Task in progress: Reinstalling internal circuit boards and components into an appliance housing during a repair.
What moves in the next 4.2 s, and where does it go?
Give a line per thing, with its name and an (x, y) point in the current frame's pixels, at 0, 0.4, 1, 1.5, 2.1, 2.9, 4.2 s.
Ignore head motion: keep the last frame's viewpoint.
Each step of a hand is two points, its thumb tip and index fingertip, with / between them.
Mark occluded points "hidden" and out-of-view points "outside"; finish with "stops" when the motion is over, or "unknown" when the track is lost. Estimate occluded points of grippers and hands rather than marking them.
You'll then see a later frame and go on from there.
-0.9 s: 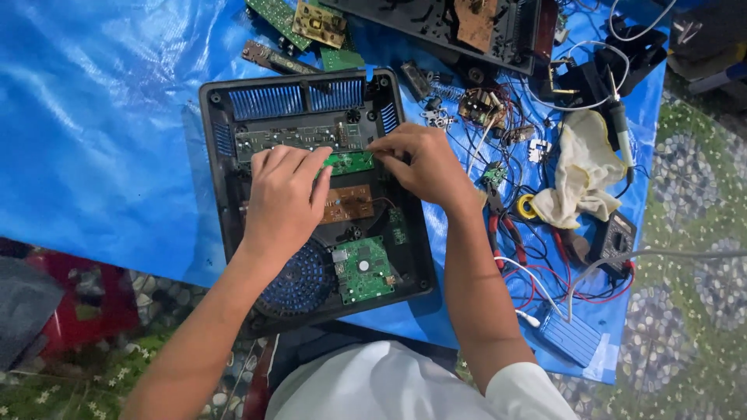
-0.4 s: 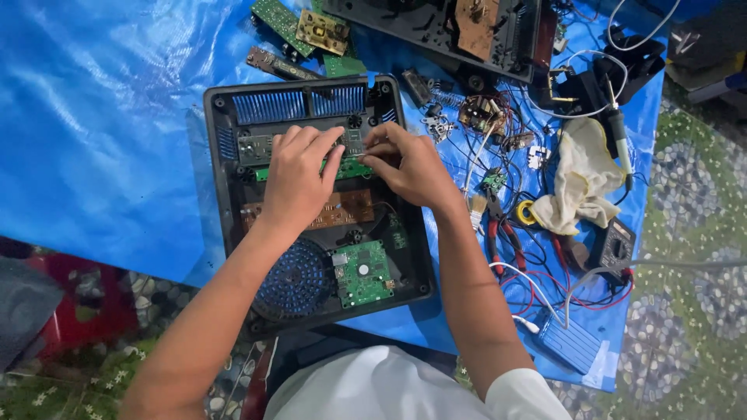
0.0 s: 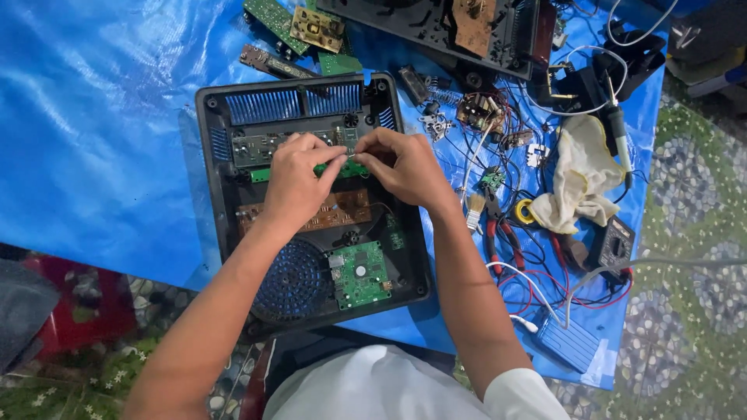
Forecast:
left hand: (339, 154)/(344, 150) (342, 157)/(349, 153) (311, 144)/(312, 137) (295, 162)/(295, 141) (275, 167)/(282, 135) (282, 160)/(278, 138) (291, 160)/(278, 137)

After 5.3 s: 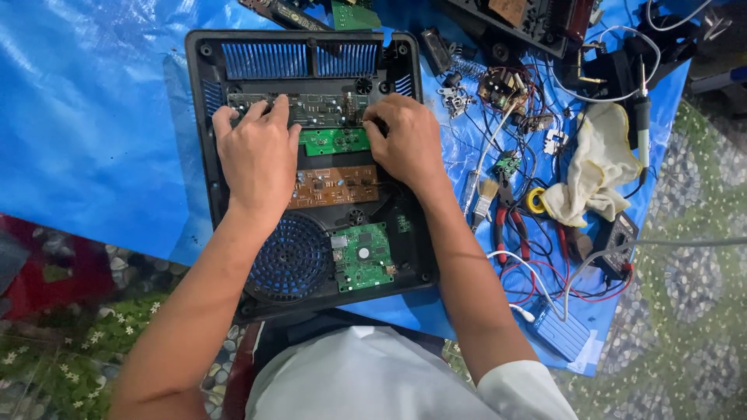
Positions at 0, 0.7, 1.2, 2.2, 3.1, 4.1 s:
left hand: (296, 129)/(282, 101) (295, 130)/(283, 100) (349, 138)/(345, 113) (280, 95)/(293, 99) (331, 120)/(335, 120) (349, 127)/(351, 142)

